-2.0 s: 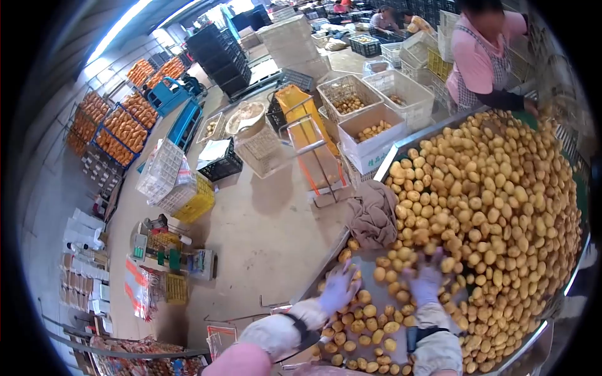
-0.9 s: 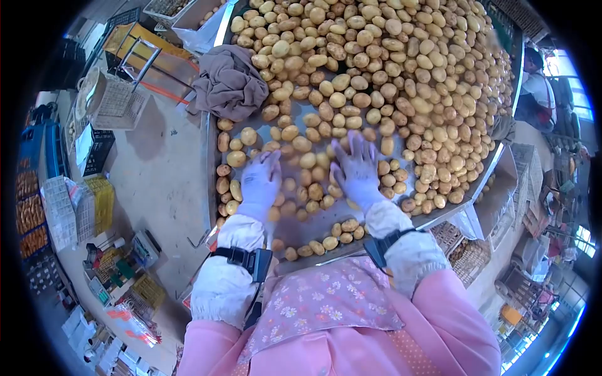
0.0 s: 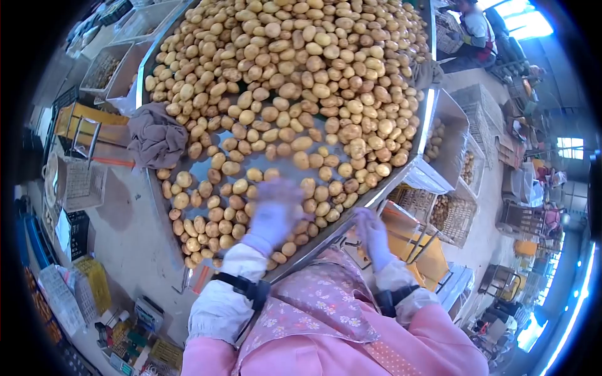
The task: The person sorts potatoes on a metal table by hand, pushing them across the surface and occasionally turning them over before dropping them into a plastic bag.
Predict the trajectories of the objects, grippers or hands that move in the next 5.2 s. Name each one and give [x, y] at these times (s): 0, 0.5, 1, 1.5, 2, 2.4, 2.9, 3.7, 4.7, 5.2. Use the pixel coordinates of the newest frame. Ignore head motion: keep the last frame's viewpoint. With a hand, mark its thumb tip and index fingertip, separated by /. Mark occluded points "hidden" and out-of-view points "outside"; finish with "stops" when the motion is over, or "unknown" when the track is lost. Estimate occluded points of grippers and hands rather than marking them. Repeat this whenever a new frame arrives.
loose yellow potatoes: [268, 193] [280, 195] [281, 207] [253, 207] [225, 190] [244, 196] [214, 182] [243, 202] [252, 208] [275, 217]
left hand: [295, 217]/[295, 192] [255, 234]/[254, 210] [248, 238]/[238, 218] [272, 251]/[276, 233] [205, 201]/[202, 201] [261, 248]/[258, 230] [191, 193]/[179, 183] [220, 272]/[214, 255] [251, 242]/[250, 221] [202, 239]/[200, 225]
right hand: [360, 217]/[356, 210] [317, 154]/[315, 145] [361, 205]/[365, 191] [281, 218]/[276, 194] [239, 171]/[232, 148] [287, 199]/[285, 173] [215, 153]/[217, 121] [303, 153]/[297, 133] [293, 210]/[286, 193] [333, 222]/[337, 200]

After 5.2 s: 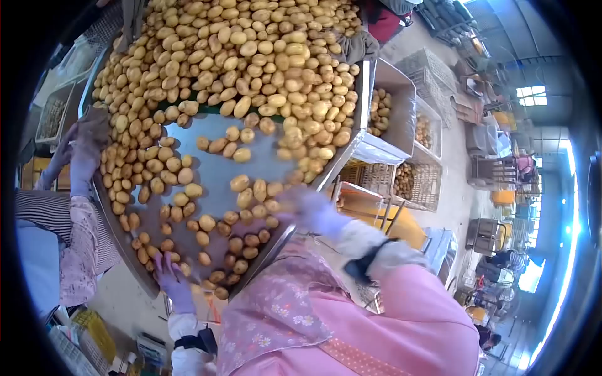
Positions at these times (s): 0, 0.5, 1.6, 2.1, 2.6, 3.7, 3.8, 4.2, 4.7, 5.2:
loose yellow potatoes: [226, 226] [210, 211] [218, 226] [214, 211] [211, 223] [201, 228] [197, 228] [202, 225] [212, 218] [220, 216]
small yellow potato: hidden hidden hidden hidden hidden hidden hidden hidden [248, 194] [265, 219]
left hand: [167, 264]/[163, 250] [243, 262]/[241, 244] [184, 241]/[179, 225] [195, 247]/[195, 230] [241, 250]/[232, 230] [159, 242]/[148, 231] [175, 237]/[156, 228] [206, 278]/[199, 264] [180, 209]/[177, 198] [174, 200]/[173, 187]
right hand: [281, 217]/[280, 195] [241, 210]/[242, 184] [274, 187]/[266, 174] [215, 259]/[199, 233] [392, 178]/[394, 165] [345, 210]/[339, 192] [337, 199]/[336, 177] [227, 220]/[223, 207] [247, 202]/[246, 195] [275, 214]/[270, 212]

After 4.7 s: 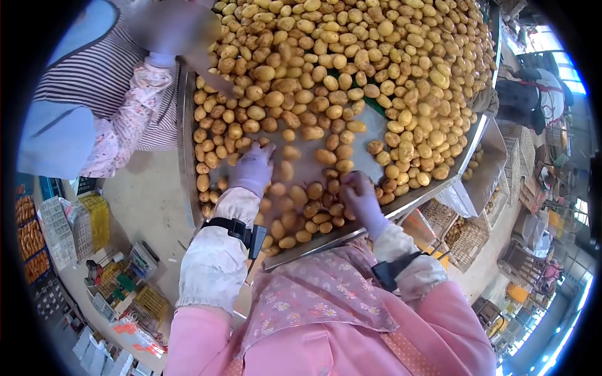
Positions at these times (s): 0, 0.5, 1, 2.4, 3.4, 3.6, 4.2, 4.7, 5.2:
loose yellow potatoes: [301, 183] [307, 184] [317, 172] [302, 202] [290, 189] [271, 186] [283, 187] [316, 189] [309, 186]
small yellow potato: [347, 180] [351, 210] hidden hidden hidden hidden hidden hidden hidden
left hand: [271, 158]/[272, 146] [270, 147]/[273, 134] [338, 185]/[338, 175] [260, 208]/[258, 190] [273, 238]/[281, 226] [234, 241]/[238, 228] [248, 182]/[242, 163] [304, 180]/[299, 171] [284, 219]/[288, 204]
right hand: [343, 187]/[345, 180] [364, 211]/[358, 206] [398, 227]/[401, 218] [356, 203]/[360, 197] [326, 187]/[331, 165] [323, 192]/[313, 175] [359, 190]/[354, 163] [365, 199]/[359, 189] [403, 195]/[405, 182]

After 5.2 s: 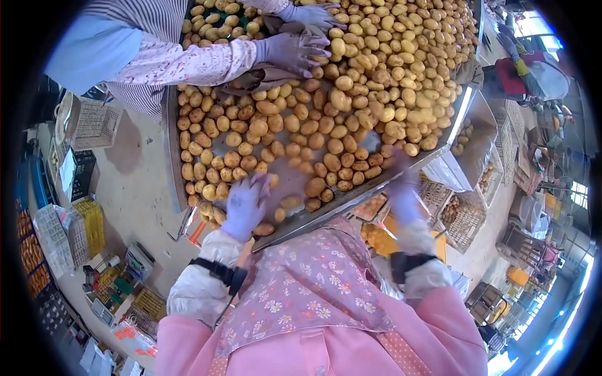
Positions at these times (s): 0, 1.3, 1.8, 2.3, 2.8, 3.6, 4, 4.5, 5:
loose yellow potatoes: [292, 160] [262, 166] [271, 169] [280, 158] [270, 153] [270, 160] [259, 163] [289, 160] [286, 160]
left hand: [268, 195]/[271, 180] [250, 212]/[252, 194] [257, 207]/[255, 191] [294, 195]/[299, 199] [284, 211]/[278, 186] [262, 200]/[258, 179] [236, 220]/[237, 204] [269, 188]/[275, 174] [277, 217]/[286, 198]
right hand: [391, 165]/[392, 152] [281, 159]/[275, 145] [414, 217]/[418, 203] [322, 191]/[319, 176] [318, 171]/[326, 146] [327, 164]/[324, 142] [321, 143]/[312, 124] [339, 166]/[335, 149] [398, 212]/[400, 204]

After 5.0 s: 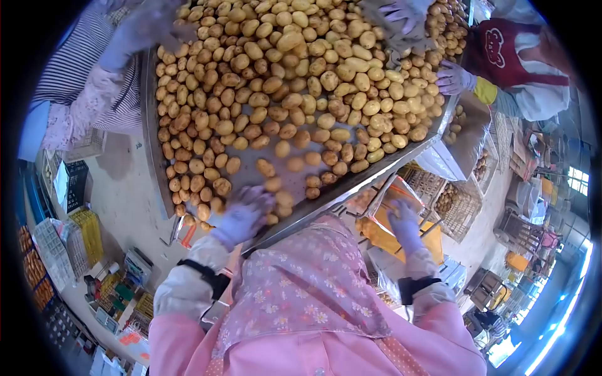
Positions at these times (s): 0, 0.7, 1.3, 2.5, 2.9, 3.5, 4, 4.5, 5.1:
loose yellow potatoes: [268, 160] [260, 166] [249, 177] [237, 178] [253, 181] [228, 178] [254, 166] [239, 164] [239, 167]
left hand: [263, 218]/[270, 198] [220, 168]/[205, 149] [220, 167]/[205, 149] [204, 215]/[201, 200] [230, 182]/[225, 165] [183, 147]/[175, 134] [260, 211]/[261, 202] [211, 139]/[209, 126] [259, 188]/[260, 165]
right hand: [387, 207]/[390, 198] [300, 154]/[299, 140] [273, 168]/[263, 161] [267, 144]/[270, 110] [304, 164]/[294, 138] [226, 151]/[223, 129] [291, 176]/[291, 146] [239, 118]/[238, 97] [291, 161]/[286, 157]

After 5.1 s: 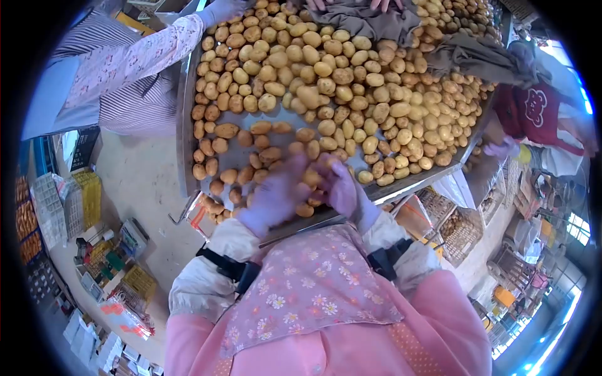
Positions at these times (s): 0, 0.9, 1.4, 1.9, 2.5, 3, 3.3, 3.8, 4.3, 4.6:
loose yellow potatoes: [277, 160] [283, 153] [293, 170] [291, 166] [288, 180] [303, 175] [289, 188] [280, 181] [217, 187] [251, 133]
left hand: [295, 185]/[300, 163] [228, 191]/[224, 171] [263, 184]/[263, 165] [251, 178]/[255, 161] [261, 186]/[258, 174] [285, 177]/[283, 159] [384, 240]/[389, 212] [335, 222]/[335, 204] [261, 246]/[257, 240] [236, 250]/[237, 248]
right hand: [331, 164]/[324, 159] [334, 150]/[336, 128] [345, 181]/[339, 158] [317, 144]/[316, 136] [292, 141]/[292, 132] [368, 196]/[365, 183] [382, 213]/[377, 199] [336, 169]/[347, 146] [241, 219]/[228, 205] [270, 100]/[265, 80]

